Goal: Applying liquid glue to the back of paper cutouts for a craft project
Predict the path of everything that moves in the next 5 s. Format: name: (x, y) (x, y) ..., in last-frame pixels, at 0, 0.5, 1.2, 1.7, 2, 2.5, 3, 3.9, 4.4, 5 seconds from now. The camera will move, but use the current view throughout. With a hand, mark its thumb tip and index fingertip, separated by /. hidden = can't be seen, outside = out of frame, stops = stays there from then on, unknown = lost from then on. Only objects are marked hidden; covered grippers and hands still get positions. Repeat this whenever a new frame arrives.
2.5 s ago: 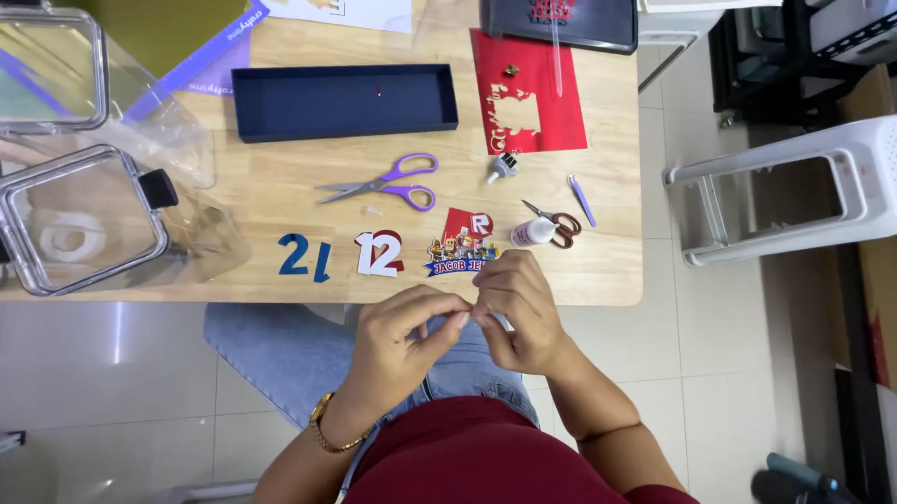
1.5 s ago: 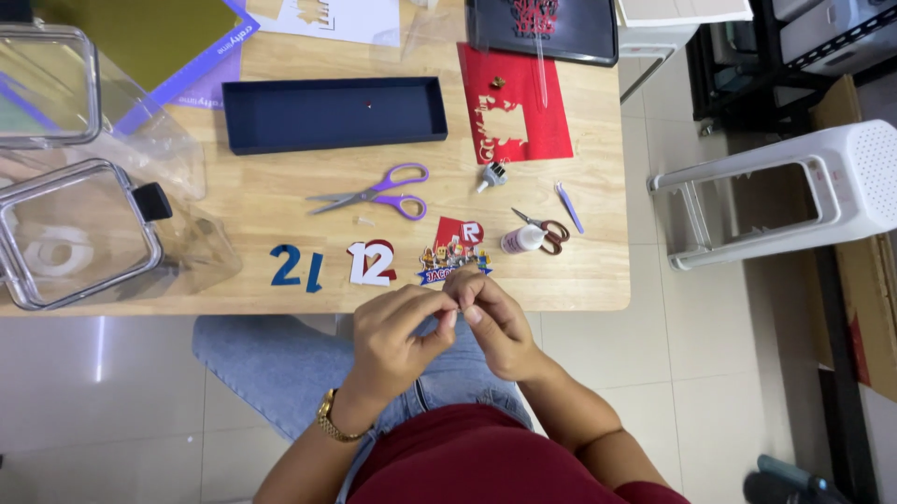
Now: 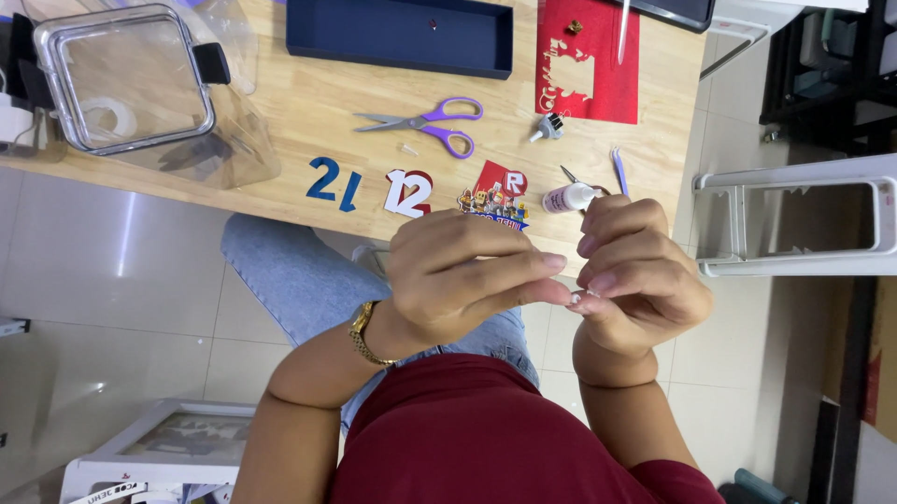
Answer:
left hand: (563, 285)/(559, 258) (553, 281)/(541, 225) (488, 213)/(504, 228) (481, 200)/(465, 198) (446, 175)/(454, 199) (399, 183)/(411, 201) (441, 225)/(442, 250) (337, 291)/(300, 261) (405, 232)/(406, 192) (417, 230)/(425, 180)
right hand: (570, 295)/(587, 286) (600, 291)/(596, 290) (602, 252)/(598, 256) (615, 233)/(597, 248) (627, 227)/(605, 248) (711, 206)/(693, 223) (802, 259)/(739, 279) (520, 286)/(532, 283) (498, 282)/(479, 275) (571, 245)/(570, 239)

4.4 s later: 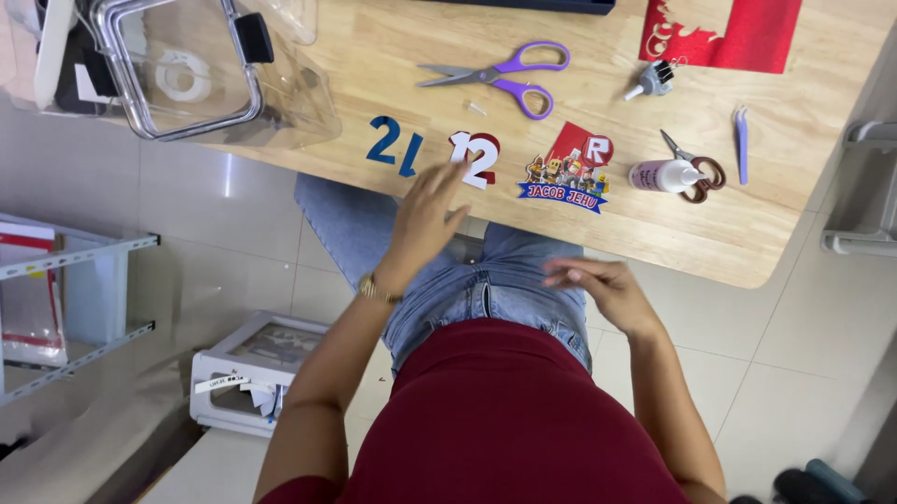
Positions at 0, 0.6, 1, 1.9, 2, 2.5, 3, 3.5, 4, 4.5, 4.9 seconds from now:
white paper number 12 cutout: (472, 157) (478, 174) (470, 153) (465, 183) (469, 181) (519, 224) (483, 275) (475, 327) (445, 344) (441, 341) (455, 333)
white glue bottle with purple label: (663, 176) (663, 176) (663, 176) (745, 163) (816, 154) (821, 238) (786, 255) (763, 346) (763, 349) (770, 335) (777, 330)
left hand: (469, 204)/(473, 161) (482, 203)/(495, 150) (452, 152)/(471, 100) (420, 143)/(495, 122) (431, 134)/(505, 121) (486, 164)/(567, 133) (472, 247)/(547, 153) (522, 304)/(537, 191) (519, 308)/(537, 264) (526, 312)/(537, 269) (533, 315)/(543, 270)
right hand: (565, 272)/(545, 261) (661, 237)/(661, 230) (687, 221)/(735, 188) (719, 169)/(791, 150) (789, 162)/(877, 133) (848, 297)/outside (809, 303)/(815, 187) (764, 410)/(809, 286) (773, 411)/(817, 291) (790, 388)/(817, 288) (815, 387)/(836, 288)

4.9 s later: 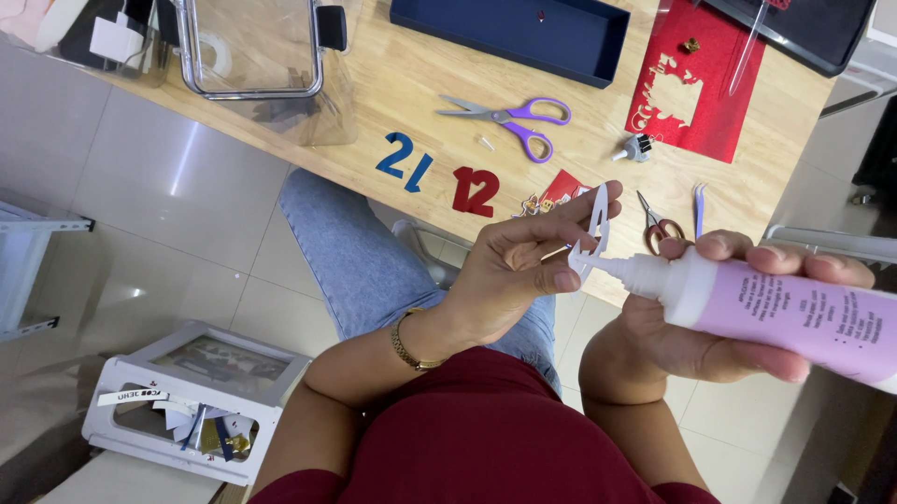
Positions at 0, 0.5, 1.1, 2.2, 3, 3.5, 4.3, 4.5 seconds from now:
white glue bottle with purple label: (779, 312) (772, 316) (771, 319) (759, 324) (757, 338) (740, 361) (738, 364) (727, 374)
left hand: (582, 283)/(594, 245) (576, 284)/(591, 245) (579, 284)/(592, 246) (572, 277)/(578, 244) (563, 280)/(579, 243) (557, 279)/(585, 244) stops
right hand: (802, 367)/(822, 281) (783, 378)/(807, 286) (775, 384)/(801, 289) (751, 379)/(782, 294) (734, 388)/(784, 308) (710, 419)/(774, 330) (700, 417)/(765, 337) (692, 424)/(755, 343)

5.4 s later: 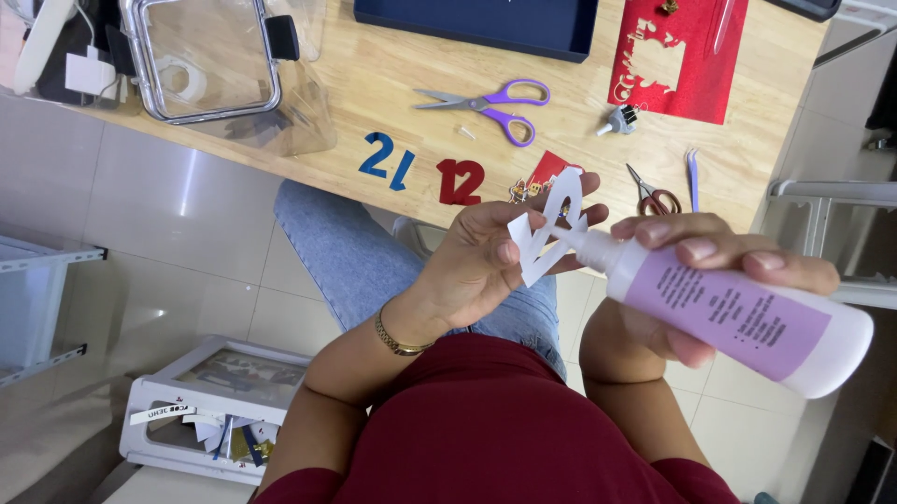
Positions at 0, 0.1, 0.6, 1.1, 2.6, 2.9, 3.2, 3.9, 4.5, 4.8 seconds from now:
white paper number 12 cutout: (547, 227) (545, 229) (546, 228) (548, 236) (544, 238) (545, 238) (555, 257) (558, 247) (561, 250) (553, 240)
white glue bottle with purple label: (722, 307) (715, 318) (698, 339) (736, 299) (744, 292) (749, 294) (801, 288) (785, 296) (751, 327) (742, 317)
left hand: (516, 250)/(541, 218) (515, 251)/(545, 224) (519, 253)/(548, 223) (512, 256)/(539, 221) (499, 253)/(532, 235) (500, 254)/(533, 237) (505, 274)/(549, 258) (510, 258)/(545, 240) (519, 260)/(559, 239) (510, 253)/(543, 229)
right hand: (697, 353)/(758, 279) (684, 359)/(749, 287) (668, 392)/(727, 304) (724, 347)/(767, 267) (731, 331)/(775, 258) (736, 335)/(779, 265) (790, 324)/(845, 251) (766, 335)/(828, 263) (730, 372)/(789, 289) (726, 367)/(779, 285)

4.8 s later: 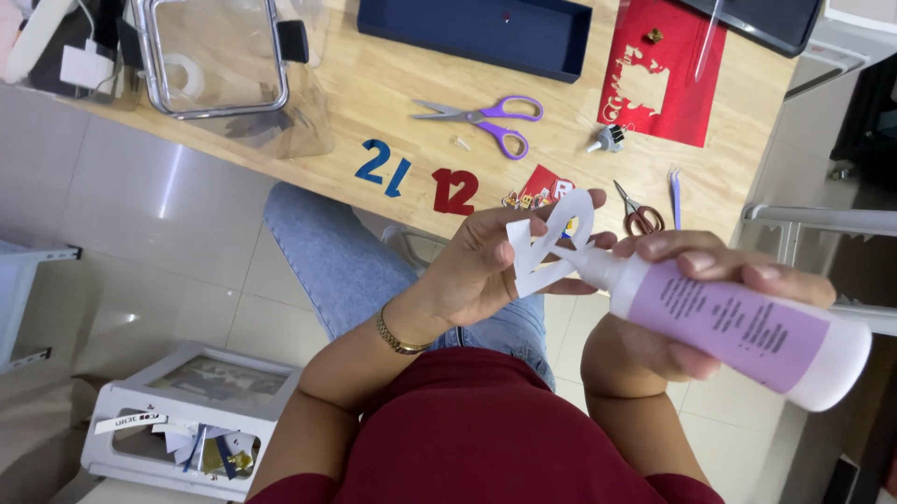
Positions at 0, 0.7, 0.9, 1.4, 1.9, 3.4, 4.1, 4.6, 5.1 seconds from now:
white paper number 12 cutout: (549, 242) (544, 215) (547, 219) (549, 215) (542, 213) (553, 219) (548, 223) stops
white glue bottle with purple label: (723, 318) (673, 329) (683, 333) (680, 325) (683, 327) (694, 319) (724, 303) stops
left hand: (508, 254)/(541, 232) (510, 232)/(538, 202) (517, 232)/(544, 207) (522, 230)/(551, 204) (514, 237)/(534, 206) (522, 249)/(545, 226) (512, 251)/(542, 227) stops
right hand: (709, 365)/(757, 288) (654, 371)/(707, 297) (661, 370)/(717, 301) (659, 369)/(710, 291) (661, 364)/(716, 301) (686, 352)/(725, 292) (713, 332)/(760, 277) (718, 333)/(757, 277) (721, 337)/(762, 279)

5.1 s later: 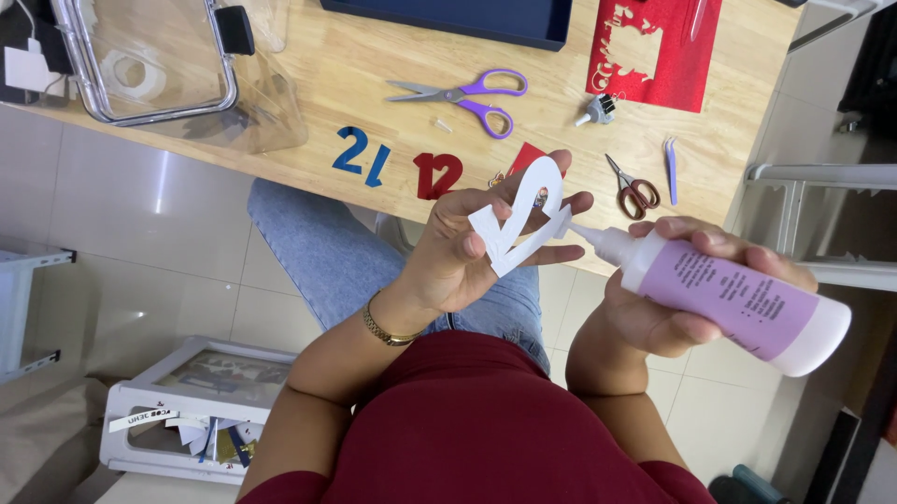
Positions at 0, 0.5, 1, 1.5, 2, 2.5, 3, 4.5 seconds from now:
white paper number 12 cutout: (521, 217) (528, 230) (527, 235) (520, 234) (517, 222) (519, 225) (529, 246) (390, 190)
white glue bottle with purple label: (719, 294) (728, 302) (731, 310) (723, 312) (684, 339) (658, 355) (721, 320) (655, 146)
left hand: (480, 244)/(513, 219) (487, 255)/(516, 236) (485, 261)/(516, 244) (478, 262)/(511, 243) (474, 253)/(507, 231) (486, 260)/(512, 232) (489, 279)/(516, 252) (341, 215)/(354, 186)
right hand: (714, 329)/(758, 263) (718, 344)/(766, 268) (723, 355)/(776, 274) (713, 351)/(766, 287) (673, 374)/(729, 311) (630, 392)/(704, 324) (703, 365)/(773, 290) (664, 173)/(680, 135)

